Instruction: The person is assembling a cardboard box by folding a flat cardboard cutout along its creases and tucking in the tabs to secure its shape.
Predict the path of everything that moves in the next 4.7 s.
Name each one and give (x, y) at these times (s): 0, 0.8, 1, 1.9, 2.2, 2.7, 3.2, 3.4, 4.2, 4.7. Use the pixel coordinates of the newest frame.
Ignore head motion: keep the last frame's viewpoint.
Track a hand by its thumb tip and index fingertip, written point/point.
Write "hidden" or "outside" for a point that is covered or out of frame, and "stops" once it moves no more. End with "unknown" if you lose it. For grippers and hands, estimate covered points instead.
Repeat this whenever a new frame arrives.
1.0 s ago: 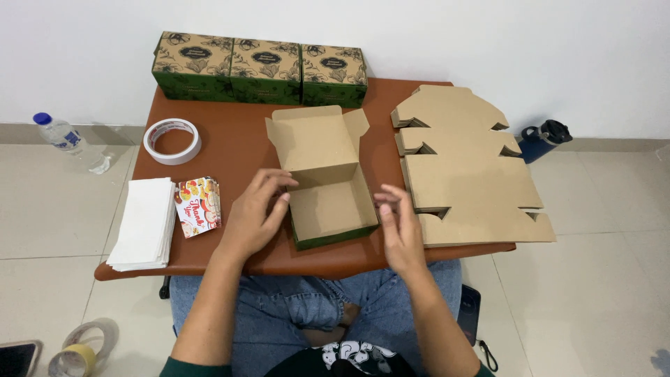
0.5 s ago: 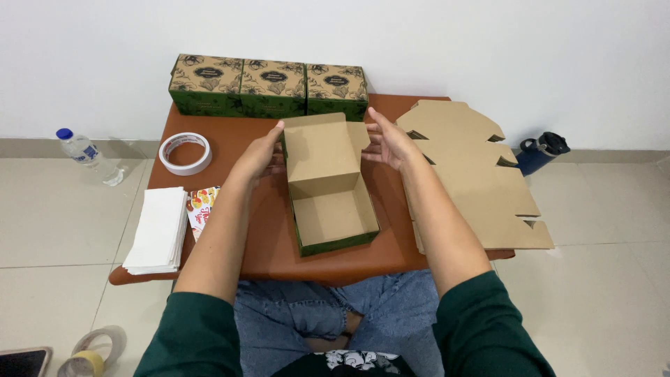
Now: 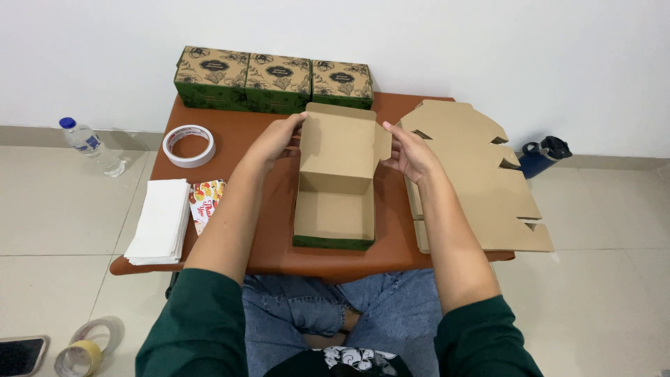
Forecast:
green and brown floral cardboard box: (335, 188) (333, 192) (333, 192) (333, 192) (333, 192) (333, 192) (333, 192) (333, 192) (335, 198) (335, 216)
colorful thank-you card: (206, 202) (206, 202) (206, 202) (268, 256) (332, 215) (335, 214) (327, 217) (327, 217) (327, 217) hidden
left hand: (306, 114)/(309, 127) (162, 254)/(151, 233) (180, 253)/(158, 225) (239, 249)/(243, 236) (306, 222)/(305, 195) (309, 207)/(315, 203) (298, 142)/(290, 149) (272, 112)/(276, 126) (302, 164)/(295, 134) (288, 231)/(305, 195)
right hand: (383, 123)/(380, 128) (212, 246)/(198, 226) (210, 232)/(195, 215) (309, 267)/(283, 255) (358, 215)/(354, 194) (348, 198)/(341, 200) (389, 149)/(387, 154) (417, 122)/(399, 129) (380, 166)/(389, 139) (374, 222)/(382, 199)

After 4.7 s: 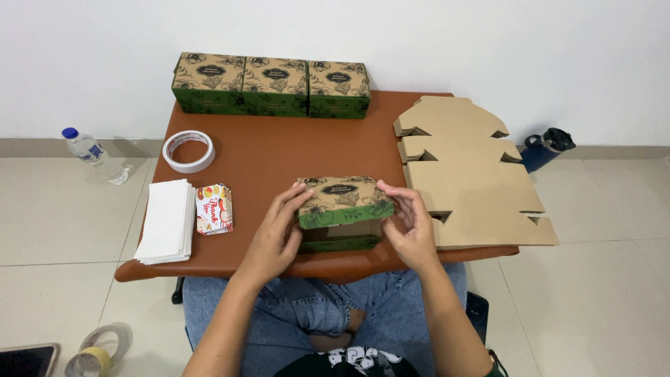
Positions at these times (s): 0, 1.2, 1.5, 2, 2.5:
green and brown floral cardboard box: (341, 212) (336, 213) (335, 214) (337, 205) (279, 135)
left hand: (296, 226)/(311, 191) (312, 243)/(323, 226) (312, 244)/(321, 226) (304, 244)/(288, 209) (246, 171)/(231, 135)
right hand: (379, 216)/(387, 193) (371, 240)/(366, 224) (371, 239)/(367, 228) (368, 243)/(369, 218) (315, 164)/(307, 138)

